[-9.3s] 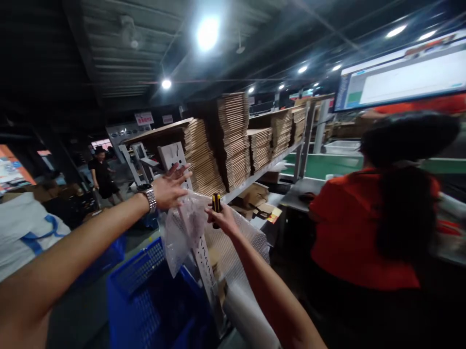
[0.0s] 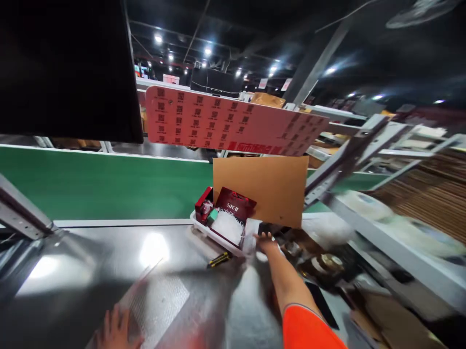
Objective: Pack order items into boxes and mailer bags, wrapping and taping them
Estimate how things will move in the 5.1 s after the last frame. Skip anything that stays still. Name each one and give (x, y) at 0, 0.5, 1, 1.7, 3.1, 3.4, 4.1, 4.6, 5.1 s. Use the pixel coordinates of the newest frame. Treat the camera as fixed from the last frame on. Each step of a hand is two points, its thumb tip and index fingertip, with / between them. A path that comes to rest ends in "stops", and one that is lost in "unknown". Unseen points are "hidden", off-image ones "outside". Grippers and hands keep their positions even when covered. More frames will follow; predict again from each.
clear bubble wrap sheet: (149, 310) (142, 334) (141, 335) (143, 327) (167, 330) (167, 330) (167, 330) (167, 330) (153, 326)
white plastic basket with order items: (226, 231) (230, 238) (245, 259) (252, 262) stops
left hand: (135, 335)/(126, 310) (135, 339)/(130, 297) (131, 341)/(136, 312) (140, 347)/(141, 325) (224, 267)/(208, 249) (212, 265)/(207, 251) (216, 266)/(212, 250) (216, 269)/(208, 253) (146, 338)/(138, 291)
right hand: (258, 245)/(253, 238) (248, 269)/(243, 259) (270, 278)/(274, 288) (250, 267)/(245, 252) unknown

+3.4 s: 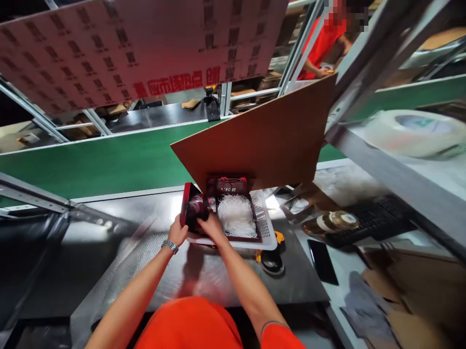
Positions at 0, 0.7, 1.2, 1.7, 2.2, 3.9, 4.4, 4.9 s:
clear bubble wrap sheet: (138, 271) (138, 271) (138, 271) (138, 266) (135, 267) (113, 286) stops
small dark red product box: (195, 212) (199, 210) (201, 211) (201, 212) (213, 220) (143, 250) (149, 247) (146, 250)
left hand: (184, 225)/(183, 214) (186, 226)/(186, 212) (184, 228)/(181, 215) (139, 273)/(134, 244) (139, 274)/(138, 242) (153, 239)/(153, 240) (153, 245)/(150, 243) (155, 244)/(147, 244)
right hand: (198, 220)/(202, 209) (200, 209)/(196, 199) (205, 212)/(208, 199) (205, 222)/(211, 210) (216, 235)/(231, 219) (165, 239)/(166, 241) (167, 240)/(168, 241) (159, 242)/(159, 244)

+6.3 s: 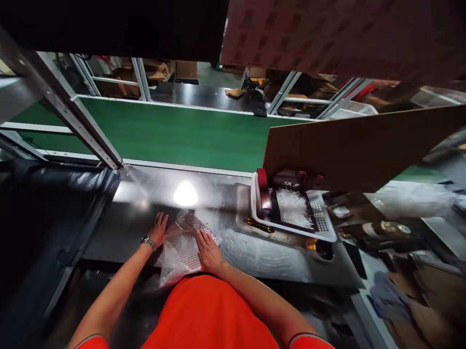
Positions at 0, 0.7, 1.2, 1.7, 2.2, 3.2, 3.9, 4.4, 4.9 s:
clear bubble wrap sheet: (178, 250) (182, 253) (185, 241) (199, 240) (193, 239) (157, 236) (147, 265) stops
yellow and black utility knife: (261, 226) (261, 226) (261, 226) (259, 228) (250, 240) (200, 254) (180, 250) stops
small dark red product box: (198, 228) (190, 229) (208, 221) (210, 226) (210, 226) (210, 226) (208, 225) (208, 221) (216, 232)
left hand: (167, 234)/(169, 217) (183, 263)/(182, 240) (168, 243)/(175, 234) (194, 247)/(190, 227) (191, 261)/(180, 228) (166, 244)/(156, 218) (197, 242)/(197, 233) (201, 225)/(202, 228) (220, 238)/(220, 228)
right hand: (199, 253)/(192, 238) (194, 243)/(199, 232) (208, 231)/(212, 222) (258, 236)/(256, 230) (247, 241)/(248, 240) (212, 279)/(201, 255) (214, 242)/(213, 225) (213, 242)/(211, 227) (251, 259)/(244, 246)

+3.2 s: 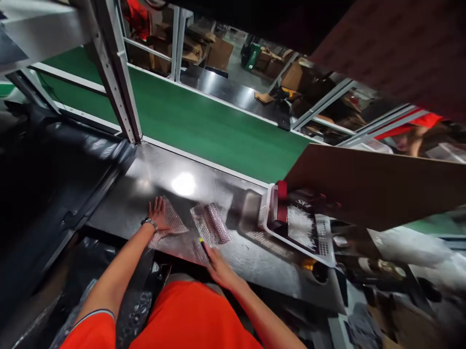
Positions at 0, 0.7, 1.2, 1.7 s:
clear bubble wrap sheet: (166, 221) (152, 247) stops
yellow and black utility knife: (205, 248) (185, 240) stops
left hand: (171, 230)/(166, 202) (204, 236)/(204, 227) (211, 221)/(210, 224) (226, 238)/(227, 228)
right hand: (214, 275)/(206, 249) (220, 240)/(222, 224) (219, 240)/(219, 225) (253, 265)/(248, 251)

